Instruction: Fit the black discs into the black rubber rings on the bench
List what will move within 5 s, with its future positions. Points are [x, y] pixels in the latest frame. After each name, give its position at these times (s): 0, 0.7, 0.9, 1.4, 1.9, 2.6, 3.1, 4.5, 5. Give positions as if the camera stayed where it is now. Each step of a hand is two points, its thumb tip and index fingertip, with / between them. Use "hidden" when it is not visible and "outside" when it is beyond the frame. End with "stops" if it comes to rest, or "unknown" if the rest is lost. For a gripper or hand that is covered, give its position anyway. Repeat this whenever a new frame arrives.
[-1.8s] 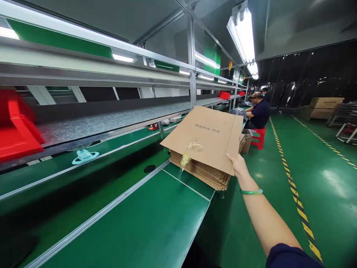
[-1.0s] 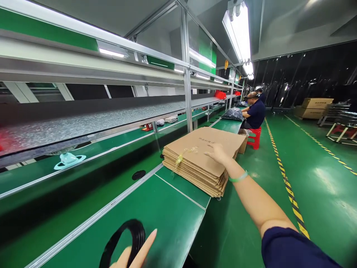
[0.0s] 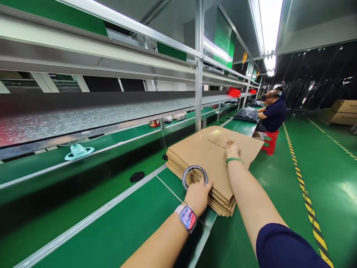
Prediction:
black rubber ring: [195, 179] outside outside outside hidden outside hidden outside outside
crumpled clear yellowish tape: [219, 136] [202, 178] [177, 211] outside outside outside outside outside [148, 263]
left hand: [204, 194]/[213, 179] outside outside unknown
right hand: [230, 131]/[227, 132] [226, 154]/[216, 152] [197, 170]/[189, 170] outside unknown

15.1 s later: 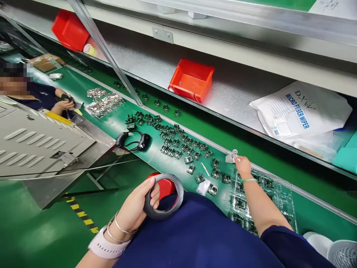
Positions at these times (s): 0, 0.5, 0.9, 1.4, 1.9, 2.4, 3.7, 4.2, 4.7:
black rubber ring: [164, 197] [169, 204] [174, 209] [177, 209] [177, 209] [177, 210] [190, 204] [192, 204] [191, 201]
white wiping cloth: [234, 157] [202, 180] [190, 194] [197, 201] [195, 197] [190, 191] [203, 189] [202, 179] [237, 156]
left hand: [159, 176]/[154, 194] [168, 181]/[161, 197] [171, 186]/[165, 204] [172, 187]/[166, 204] [173, 187]/[166, 205] [173, 188]/[167, 206] [184, 186]/[183, 200] [190, 184]/[181, 203] unknown
right hand: [237, 159]/[236, 159] [202, 176]/[203, 176] [187, 197]/[187, 195] [192, 201]/[191, 200] [190, 198]/[190, 197] [189, 195]/[189, 194] [191, 195]/[197, 190] [196, 175]/[199, 180] [238, 152]/[238, 155]

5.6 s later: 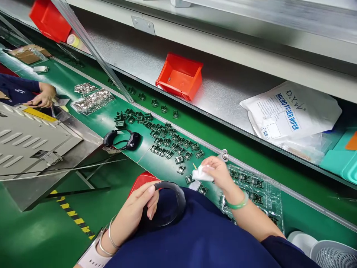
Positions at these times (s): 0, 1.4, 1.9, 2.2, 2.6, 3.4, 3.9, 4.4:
black rubber ring: [164, 205] [162, 208] [161, 209] [161, 207] [160, 207] [149, 193] [154, 193] [154, 190]
white wiping cloth: [201, 175] [177, 195] [176, 197] [171, 184] [185, 183] [170, 189] [172, 193] [171, 178]
left hand: [155, 187]/[151, 205] [155, 188]/[149, 208] [154, 188]/[149, 207] [154, 188]/[150, 206] [150, 188]/[148, 208] [132, 180]/[134, 195] [137, 183]/[145, 184] [138, 180]/[143, 186]
right hand: [202, 166]/[204, 165] [172, 199]/[177, 192] [171, 204]/[175, 193] [166, 185]/[176, 189] [177, 179]/[179, 183] [165, 188]/[163, 175] [165, 191]/[168, 179] [167, 178]/[169, 176]

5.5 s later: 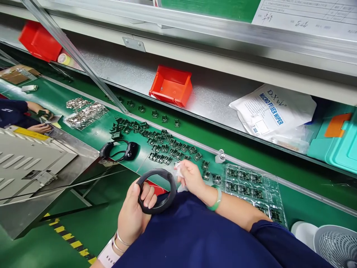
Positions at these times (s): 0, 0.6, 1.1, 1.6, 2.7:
black rubber ring: [156, 191] [156, 193] [154, 199] hidden hidden
white wiping cloth: [180, 175] [184, 182] [206, 174] [209, 178] hidden
left hand: [140, 182]/[143, 194] [138, 184]/[143, 193] [143, 183]/[139, 201] unknown
right hand: [179, 165]/[176, 171] [176, 186]/[177, 175] [208, 148]/[185, 155] [215, 151]/[199, 155] unknown

